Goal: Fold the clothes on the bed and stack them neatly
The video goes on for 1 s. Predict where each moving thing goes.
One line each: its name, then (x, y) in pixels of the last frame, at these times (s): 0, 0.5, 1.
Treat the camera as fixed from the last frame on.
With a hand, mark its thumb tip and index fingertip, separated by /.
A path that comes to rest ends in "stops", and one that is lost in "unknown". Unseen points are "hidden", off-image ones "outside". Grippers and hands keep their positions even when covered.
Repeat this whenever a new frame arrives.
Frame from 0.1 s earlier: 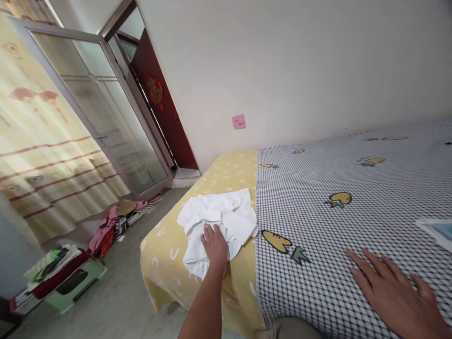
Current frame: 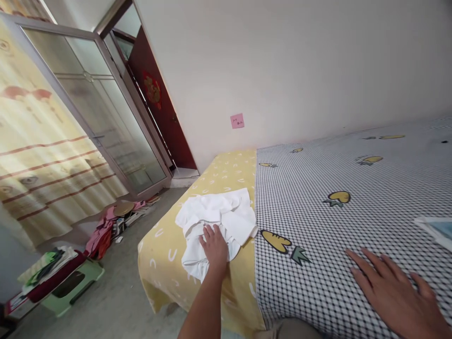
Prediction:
left hand: (216, 237)/(216, 226) (217, 237)/(217, 220) (219, 238)/(224, 220)

